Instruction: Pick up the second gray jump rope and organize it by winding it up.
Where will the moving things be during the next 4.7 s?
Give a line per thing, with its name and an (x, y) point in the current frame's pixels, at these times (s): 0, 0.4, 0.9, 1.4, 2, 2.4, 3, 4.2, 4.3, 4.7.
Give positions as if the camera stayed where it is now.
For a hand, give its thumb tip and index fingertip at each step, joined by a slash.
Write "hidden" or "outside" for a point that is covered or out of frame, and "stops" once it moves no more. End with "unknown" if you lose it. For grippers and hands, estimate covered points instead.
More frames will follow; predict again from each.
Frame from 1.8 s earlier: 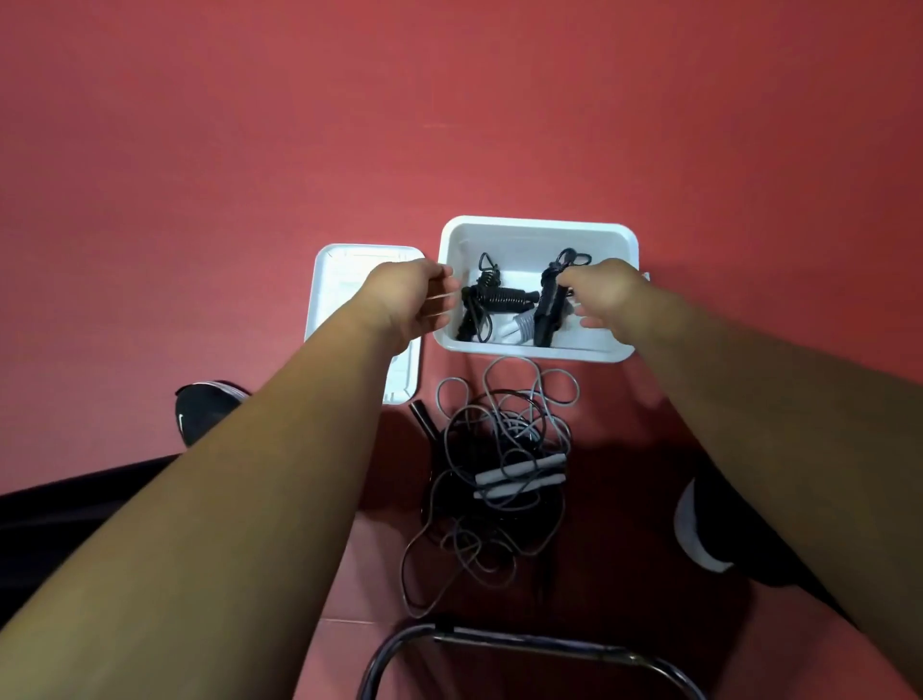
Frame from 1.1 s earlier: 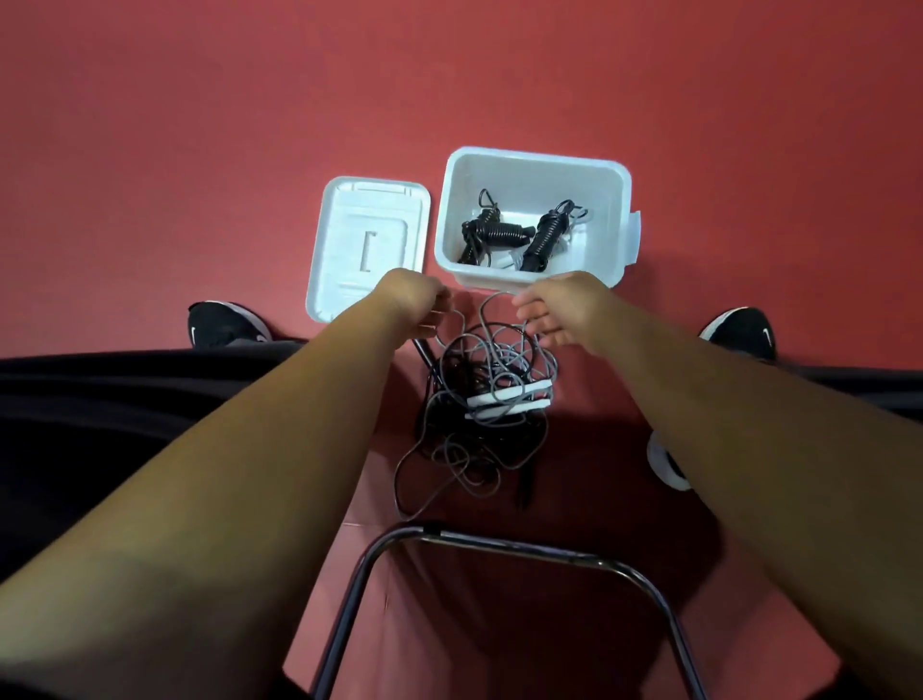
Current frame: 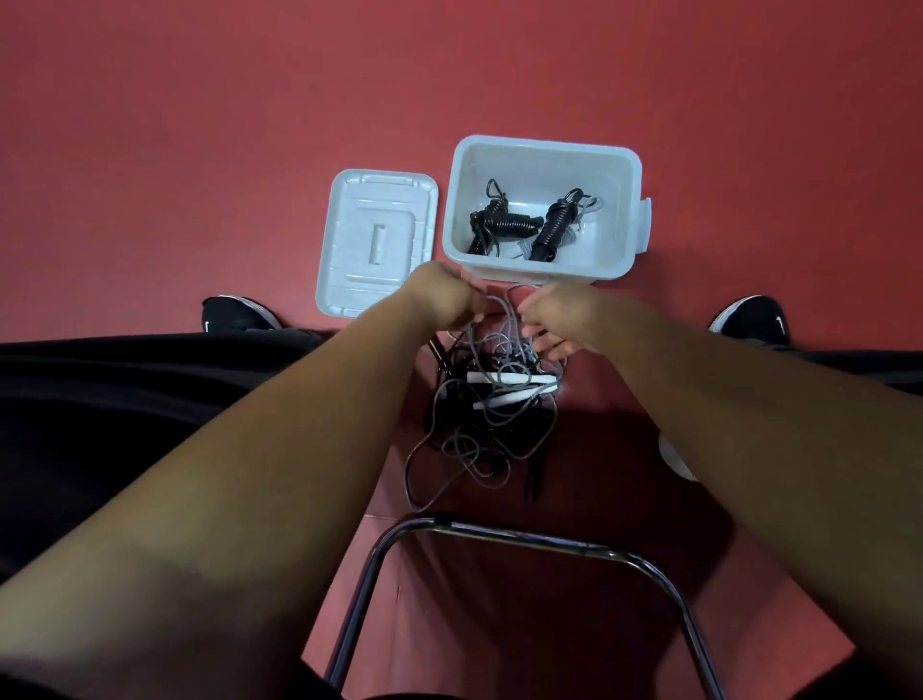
gray jump rope with white handles: (508, 372) (494, 348) (512, 283) (552, 285) (547, 181) (579, 153) (602, 124) (623, 105) (628, 111) (599, 88)
left hand: (476, 321)/(480, 305) (497, 215)/(509, 191) outside outside outside outside outside outside outside outside
right hand: (526, 318)/(520, 317) (529, 287)/(507, 268) (588, 49)/(559, 83) outside (560, 31)/(515, 5) (539, 48)/(533, 69) outside/(626, 14) outside (701, 8)/(630, 15) (576, 46)/(555, 68)

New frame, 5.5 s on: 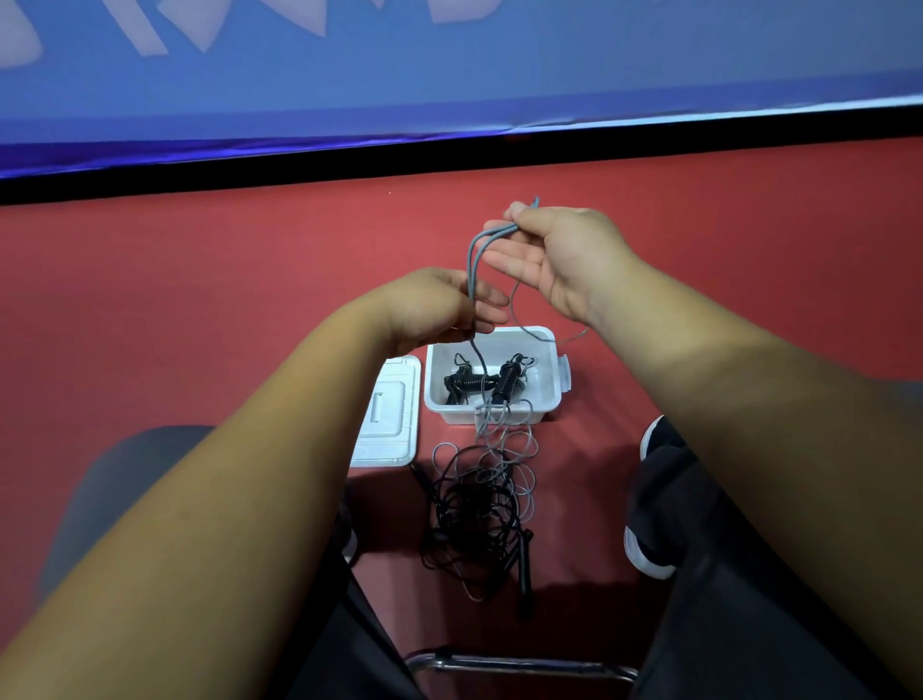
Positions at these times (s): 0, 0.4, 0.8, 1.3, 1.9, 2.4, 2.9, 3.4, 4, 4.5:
gray jump rope with white handles: (477, 318) (477, 322) (488, 332) (497, 327) (501, 301) (506, 309) (520, 314) (491, 328) (498, 319) (497, 315)
left hand: (465, 324)/(498, 313) (478, 286)/(489, 291) (461, 249)/(475, 255) (423, 242)/(440, 250) (449, 285)/(478, 287) (484, 350)/(484, 353) (489, 287)/(490, 324) (443, 241)/(455, 276) (440, 225)/(451, 264) (402, 206)/(420, 240)
right hand: (509, 214)/(503, 221) (538, 201)/(529, 204) (501, 340)/(467, 328) (483, 309)/(476, 322) (495, 255)/(487, 262) (541, 253)/(537, 244) (562, 259)/(545, 261) (490, 262)/(490, 298) (488, 292)/(490, 301) (518, 279)/(509, 294)

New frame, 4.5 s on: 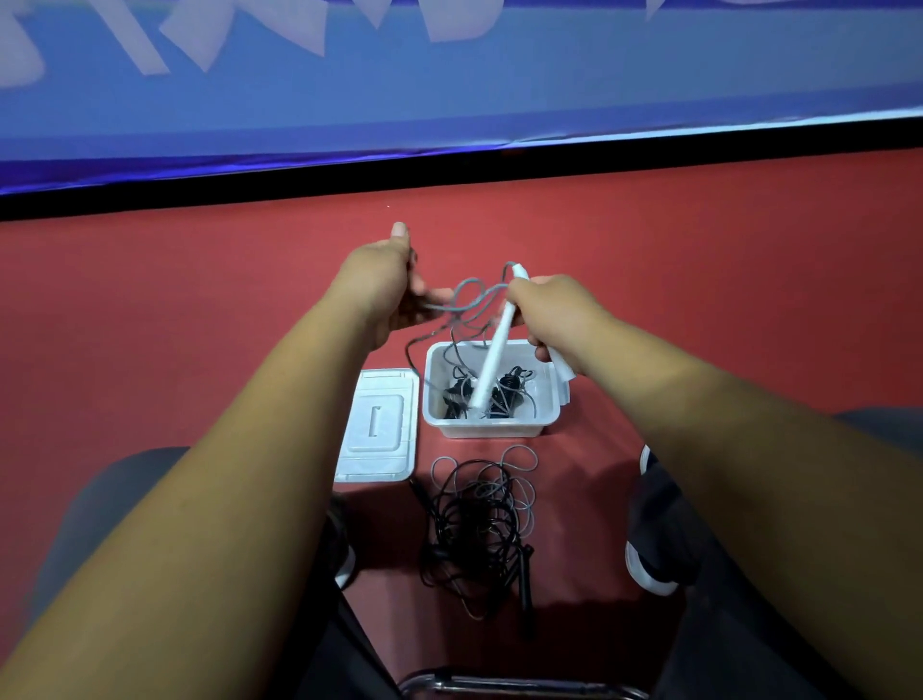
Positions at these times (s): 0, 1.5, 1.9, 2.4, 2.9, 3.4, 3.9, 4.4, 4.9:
gray jump rope with white handles: (495, 332) (498, 289) (535, 263) (506, 253) (570, 35) outside (727, 43) (648, 150) (526, 291)
left hand: (399, 225)/(416, 258) (458, 237)/(460, 236) (443, 326)/(441, 344) (386, 149)/(433, 194) (472, 330)/(479, 329) (635, 356)/(600, 268) (532, 163)/(522, 222) (428, 37)/(373, 40) (443, 279)/(448, 222)
right hand: (515, 296)/(506, 311) (505, 325)/(505, 319) (524, 259)/(522, 262) (475, 247)/(472, 270) outside outside outside (629, 112)/(620, 114) (502, 309)/(511, 315)

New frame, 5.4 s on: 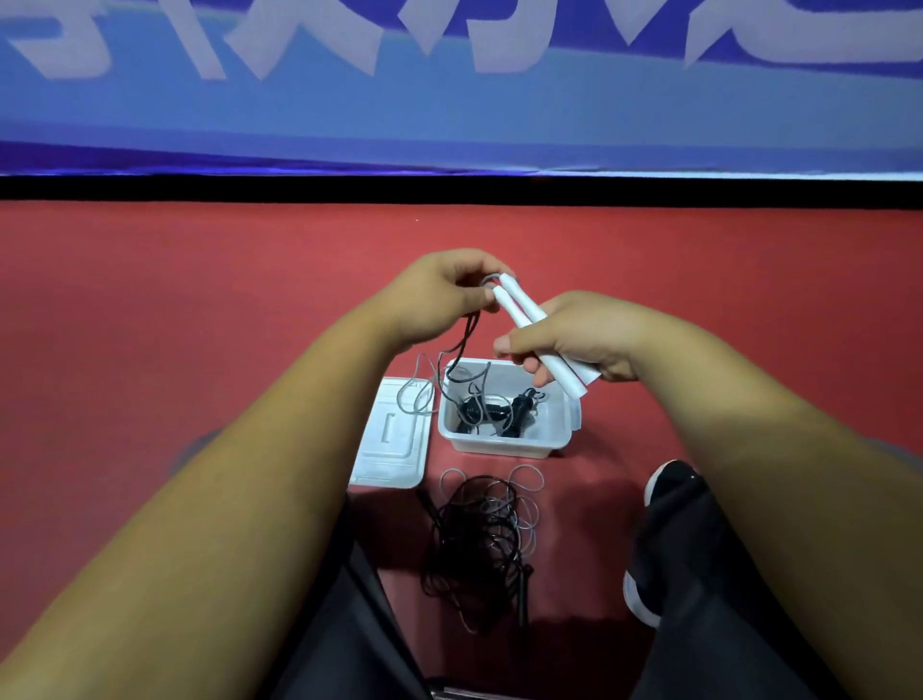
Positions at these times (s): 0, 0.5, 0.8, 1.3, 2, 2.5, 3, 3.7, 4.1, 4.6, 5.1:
gray jump rope with white handles: (529, 325) (518, 309) (519, 307) (521, 289) (500, 301) (497, 305) (530, 266) (589, 249) (535, 276) (479, 379) (510, 351)
left hand: (488, 298)/(506, 284) (484, 273)/(495, 273) (484, 272)/(491, 262) (480, 272)/(491, 272) (481, 254)/(483, 265) (486, 272)/(487, 270) (468, 325)/(491, 302) (515, 315)/(529, 331) (452, 316)/(459, 321) (478, 308)/(489, 296) (474, 322)/(493, 318)
right hand: (496, 350)/(508, 350) (512, 337)/(501, 337) (503, 331)/(499, 345) (508, 309)/(510, 322) (473, 316)/(471, 305) (466, 327)/(468, 319) (505, 276)/(488, 267) (551, 244)/(553, 231) (507, 301)/(505, 303) (482, 431)/(458, 416) (505, 391)/(509, 391)

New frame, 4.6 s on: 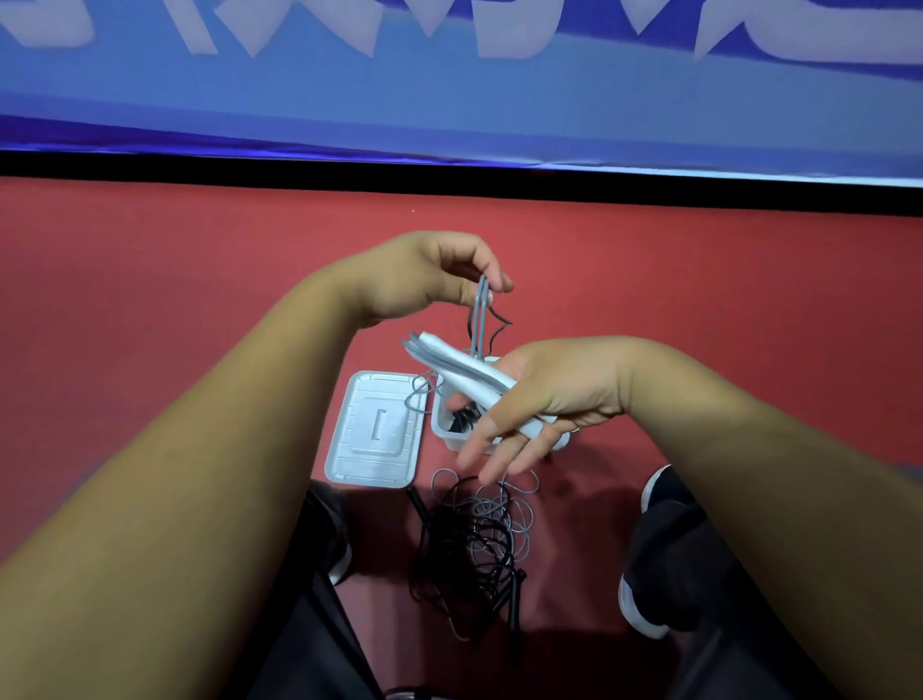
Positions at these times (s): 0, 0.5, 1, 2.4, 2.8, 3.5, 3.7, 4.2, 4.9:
gray jump rope with white handles: (479, 378) (513, 348) (527, 300) (489, 321) (478, 351) (510, 307) (512, 294) (544, 270) (546, 263)
left hand: (480, 301)/(493, 288) (476, 316)/(497, 312) (457, 319)/(459, 331) (448, 302)/(473, 303) (482, 304)/(496, 296) (449, 333)/(451, 338) (463, 328)/(466, 343) (494, 293)/(483, 293) (463, 320)/(473, 320)
right hand: (482, 435)/(455, 417) (506, 392)/(510, 391) (501, 324)/(501, 313) (495, 364)/(460, 370) (485, 412)/(491, 405) (485, 337)/(490, 330) (504, 252)/(493, 307) (529, 258)/(531, 278) (537, 252)/(540, 269)

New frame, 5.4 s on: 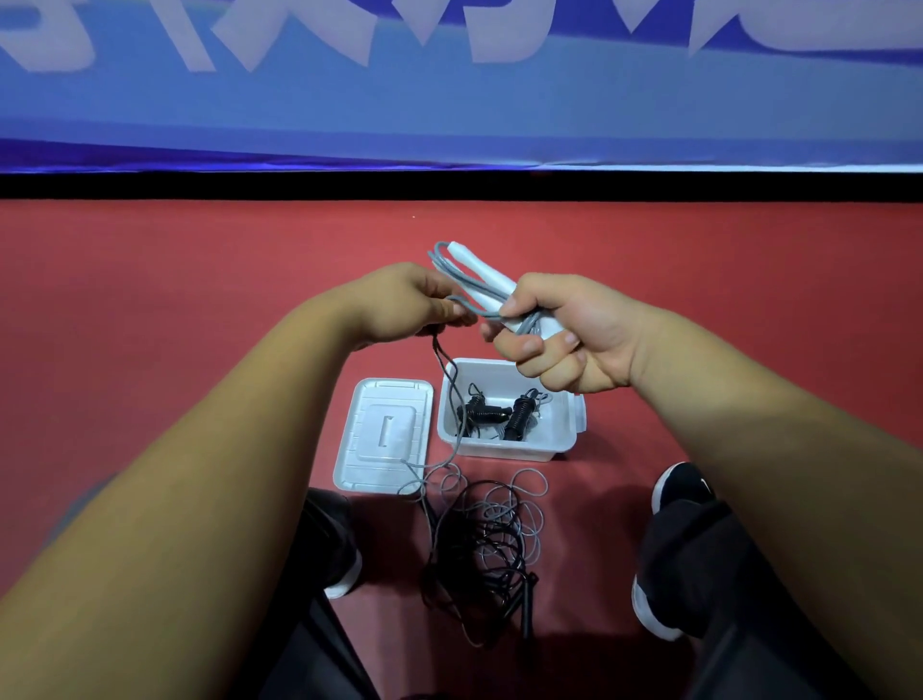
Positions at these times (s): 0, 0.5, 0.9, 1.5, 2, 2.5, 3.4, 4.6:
gray jump rope with white handles: (500, 297) (486, 360) (495, 354) (520, 294) (549, 277) (532, 276) (549, 283) (495, 354)
left hand: (460, 312)/(472, 320) (479, 304)/(495, 293) (476, 306)/(494, 298) (471, 325)/(467, 336) (472, 322)/(491, 307) (477, 335)/(464, 343) (482, 324)/(482, 331) (486, 318)/(497, 311)
right hand: (505, 317)/(493, 335) (503, 389)/(476, 396) (504, 383)/(502, 385) (500, 274)/(497, 313) (539, 248)/(517, 291) (517, 279)/(527, 290) (542, 288)/(548, 291) (502, 391)/(510, 393)

